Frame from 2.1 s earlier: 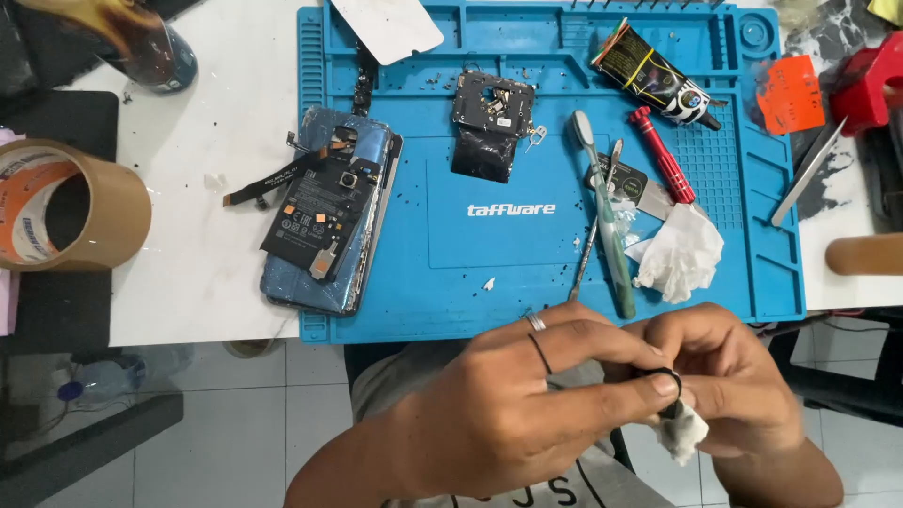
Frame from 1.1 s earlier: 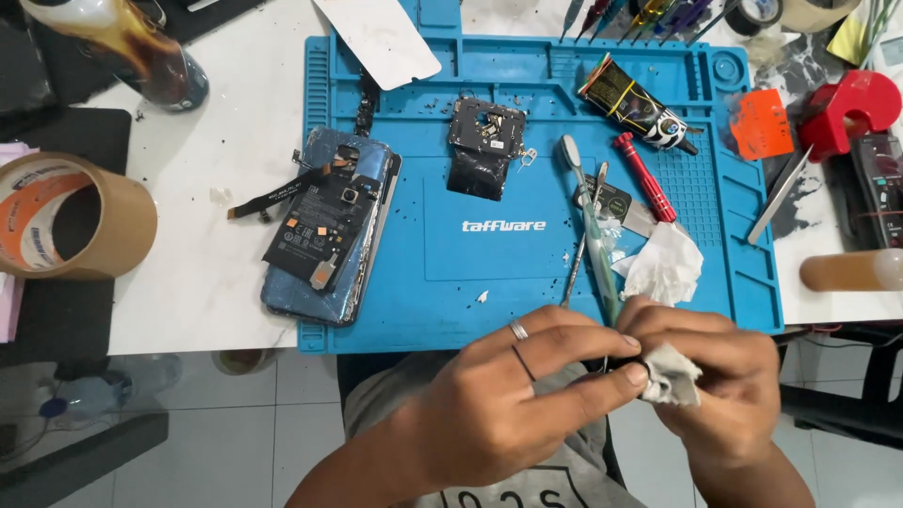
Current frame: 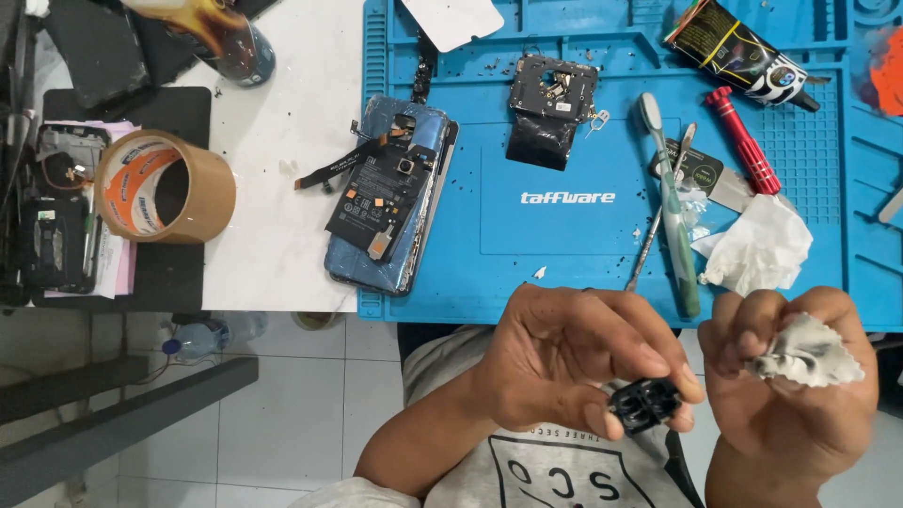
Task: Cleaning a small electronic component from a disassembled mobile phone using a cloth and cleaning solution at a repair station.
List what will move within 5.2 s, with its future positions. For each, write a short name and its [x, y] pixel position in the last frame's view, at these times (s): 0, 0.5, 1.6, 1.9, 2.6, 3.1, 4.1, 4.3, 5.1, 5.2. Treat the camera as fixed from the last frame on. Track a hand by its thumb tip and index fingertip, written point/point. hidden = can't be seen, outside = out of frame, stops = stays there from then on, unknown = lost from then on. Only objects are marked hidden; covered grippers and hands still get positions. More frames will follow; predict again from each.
small black camera lens cover: [645, 405] [635, 373] [690, 371] [670, 353] [598, 304] [575, 298] [578, 365] [563, 345] [508, 275] [503, 266]
small white cleaning cloth: [807, 356] [790, 362] [740, 424] [741, 408] [685, 316] [640, 316] [659, 362] [615, 299] [574, 274] [571, 271]
thin metal spudger: [659, 212] [659, 212] [659, 212] [659, 212] [659, 212] [659, 212] [659, 212] [659, 212] [619, 275] [614, 284]
green and white toothbrush: [672, 205] [672, 205] [672, 205] [672, 205] [672, 205] [672, 205] [672, 205] [672, 205] [719, 162] [714, 179]
left hand: [616, 425]/[653, 362] [610, 398]/[640, 335] [689, 403]/[687, 346] [667, 382]/[673, 314] [641, 305]/[654, 304] [615, 301]/[637, 280] [647, 377]/[659, 345] [596, 317]/[598, 295] [544, 265]/[558, 252] [580, 282]/[571, 251]
right hand: [777, 377]/[791, 331] [753, 375]/[760, 336] [710, 400]/[724, 381] [712, 379]/[715, 370] [728, 307]/[723, 284] [673, 338]/[682, 327] [681, 367]/[667, 343] [723, 291]/[720, 268] [696, 231]/[676, 228] [740, 222]/[748, 221]

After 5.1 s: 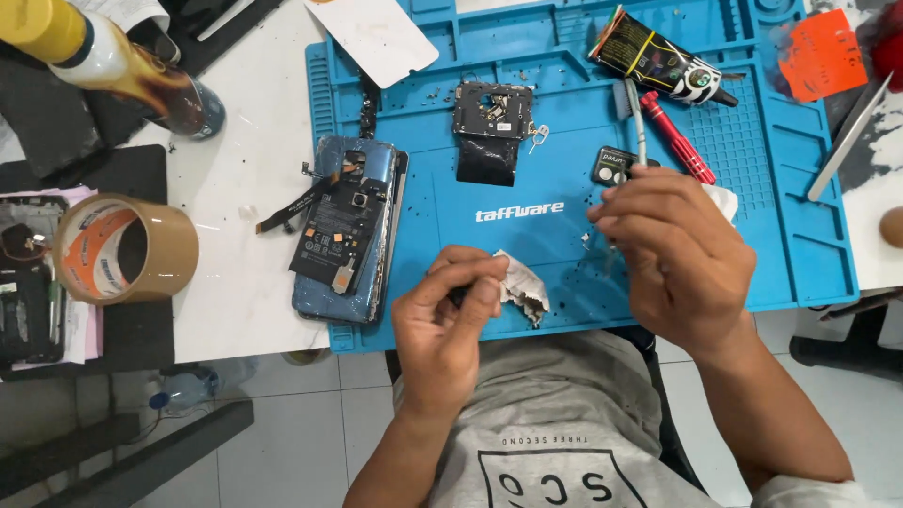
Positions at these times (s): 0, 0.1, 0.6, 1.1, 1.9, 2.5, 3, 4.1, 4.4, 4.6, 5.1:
small white cleaning cloth: [522, 286] [520, 284] [514, 234] [550, 273] [609, 344] [584, 292] [543, 286] [574, 289] stops
thin metal spudger: [573, 283] [568, 291] [543, 338] hidden hidden hidden [542, 348] [418, 308] [417, 306] [415, 304] [409, 313]
green and white toothbrush: [643, 167] [641, 182] [642, 190] stops
needle-tip squeeze bottle: [893, 227] [893, 227] [893, 227] [893, 227] [893, 227] [893, 227] [893, 227] [732, 351] [728, 349] stops
left hand: [493, 281]/[505, 268] [530, 294]/[516, 265] [503, 246]/[510, 232] [545, 307]/[557, 289] [602, 338]/[620, 318] [593, 318]/[613, 285] [544, 296]/[560, 287] [557, 278]/[553, 276] stops
right hand: [623, 235]/[608, 233] [661, 223]/[667, 221] [568, 356]/[570, 270] [580, 310]/[563, 267] [620, 354]/[653, 285] [607, 312]/[597, 294] outside [716, 384]/[735, 310] [714, 388]/[724, 308] stops

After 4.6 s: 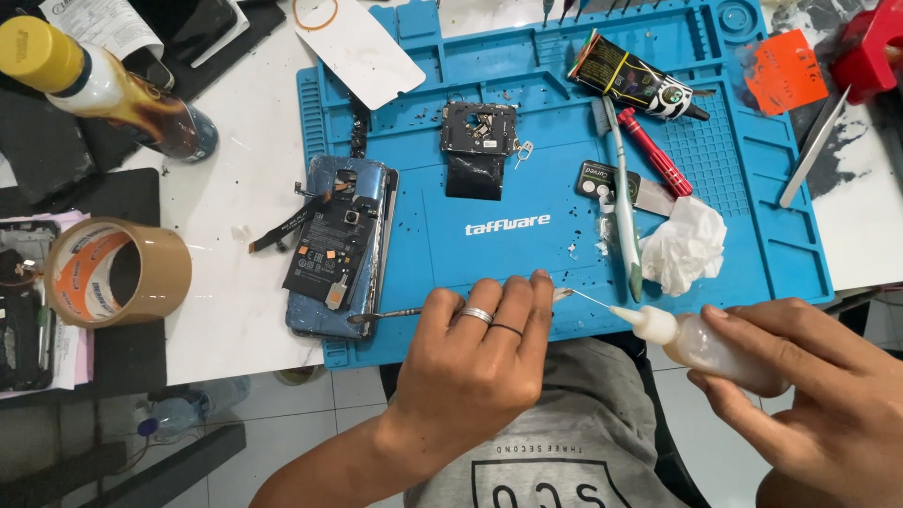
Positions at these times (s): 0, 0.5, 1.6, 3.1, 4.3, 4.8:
small white cleaning cloth: [560, 294] [557, 293] [561, 315] [621, 312] [623, 302] [578, 375]
thin metal spudger: [409, 313] [403, 322] hidden [675, 369] [752, 386] [698, 430]
needle-tip squeeze bottle: [713, 347] [708, 350] [716, 355] [857, 230] stops
left hand: [549, 287]/[540, 282] [548, 289]/[537, 283] [556, 313]/[575, 335] [612, 305]/[649, 302] [590, 362]/[639, 301] [523, 365]/[553, 303]
right hand: [703, 385]/[706, 307] [701, 389]/[703, 309] [707, 395]/[714, 317] [669, 389]/[664, 327] [627, 315]/[652, 303] [579, 396]/[594, 379]

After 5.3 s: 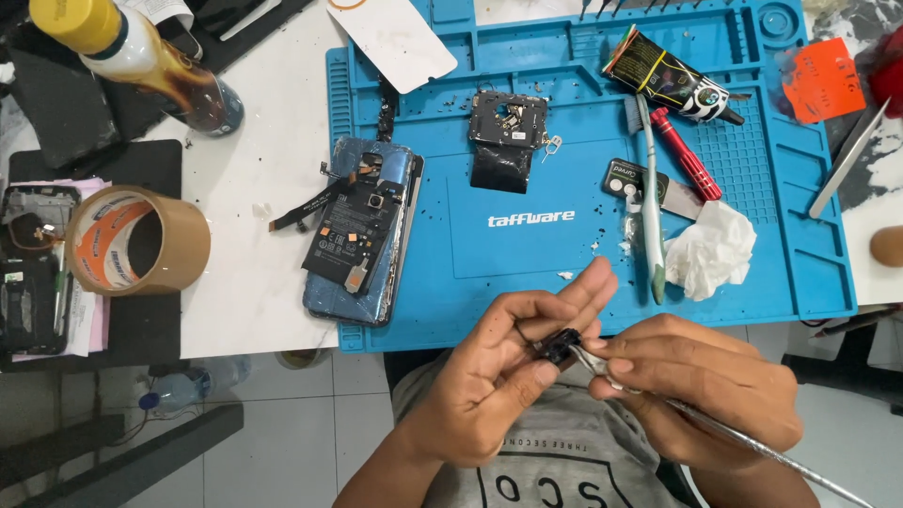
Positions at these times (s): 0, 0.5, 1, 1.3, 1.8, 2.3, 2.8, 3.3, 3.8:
small black camera lens cover: [560, 347] [567, 356] [580, 366] [581, 356] [583, 350] [569, 337] [575, 340] [578, 333] [585, 328]
small white cleaning cloth: [595, 364] [602, 375] [602, 376] [607, 370] [606, 366] [655, 361] [623, 370] [603, 348] [608, 341]
thin metal spudger: [720, 428] [725, 440] [775, 443] [771, 439] [777, 422] [779, 381] [755, 401] [741, 378] [747, 366]
left hand: [554, 365]/[579, 323] [562, 377]/[571, 337] [578, 382]/[587, 333] [578, 374]/[588, 325] [581, 367]/[591, 322] [561, 358]/[568, 312] [568, 362]/[579, 316] [570, 356]/[586, 308] [582, 351]/[594, 301]
right hand: [586, 385]/[608, 367] [597, 398]/[615, 386] [601, 399]/[616, 385] [603, 398]/[619, 375] [602, 389]/[625, 371] [661, 375]/[693, 358] [615, 396]/[646, 357] [602, 368]/[629, 345] [606, 360]/[634, 340]

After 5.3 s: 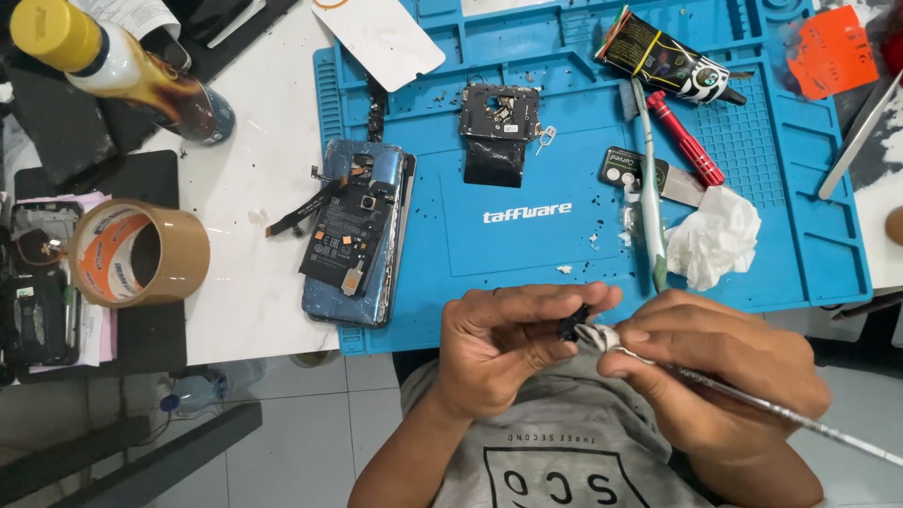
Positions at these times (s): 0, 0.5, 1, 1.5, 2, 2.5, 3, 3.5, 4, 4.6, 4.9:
small black camera lens cover: [573, 325] [582, 329] [585, 342] [600, 334] [610, 339] [606, 339] [594, 336] [596, 339] [592, 333] [584, 322] [576, 322]
small white cleaning cloth: [600, 339] [607, 342] [600, 360] [626, 327] [636, 347] [631, 349] [679, 342] [672, 349] [619, 334] [617, 317] [650, 322]
thin metal spudger: [745, 398] [751, 390] [804, 454] [770, 302] [760, 413] [772, 387] [800, 360] [791, 379] [761, 403] [764, 384] [777, 364]
left hand: [576, 348]/[580, 301] [578, 357]/[585, 305] [576, 359]/[592, 319] [599, 335]/[611, 309] [614, 357]/[619, 309] [614, 358]/[622, 313] [580, 352]/[607, 306] [579, 354]/[606, 310] [592, 351]/[602, 306] [583, 339]/[593, 296] [567, 339]/[583, 294]
right hand: [594, 353]/[632, 344] [599, 366]/[638, 346] [600, 386]/[621, 376] [642, 332]/[651, 320] [627, 373]/[661, 355] [632, 377]/[662, 353] [696, 367]/[714, 331] [672, 370]/[707, 344] [609, 366]/[638, 345] [604, 347]/[635, 331] [638, 342]/[682, 325]

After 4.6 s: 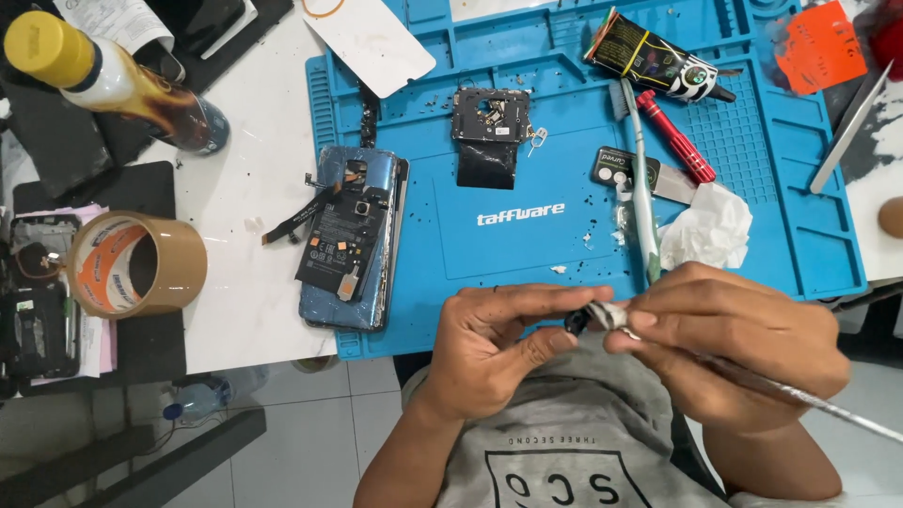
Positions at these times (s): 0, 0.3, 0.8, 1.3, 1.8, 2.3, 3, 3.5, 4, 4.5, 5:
small white cleaning cloth: [610, 316] [644, 320] [627, 325] [604, 314] [601, 321] [607, 311] [638, 343] [597, 327] [601, 319] [637, 334] [593, 326]
thin metal spudger: [755, 380] [769, 360] [759, 373] [745, 368] [742, 368] [747, 370] [768, 388] [741, 411] [747, 399] [765, 377] [739, 397]
left hand: [577, 339]/[586, 296] [561, 340]/[576, 294] [561, 335]/[575, 289] [576, 339]/[579, 298] [572, 341]/[576, 297] [579, 337]/[582, 297] [562, 340]/[573, 298] [568, 340]/[569, 301] [572, 339]/[573, 299] [551, 333]/[563, 294] [569, 339]/[569, 299]
right hand: [597, 346]/[627, 330] [632, 341]/[675, 323] [616, 351]/[659, 326] [591, 336]/[632, 320] [594, 337]/[627, 321] [599, 332]/[636, 324] [621, 363]/[669, 349] [585, 350]/[618, 339] [591, 343]/[627, 336] [624, 351]/[674, 338] [586, 342]/[622, 338]

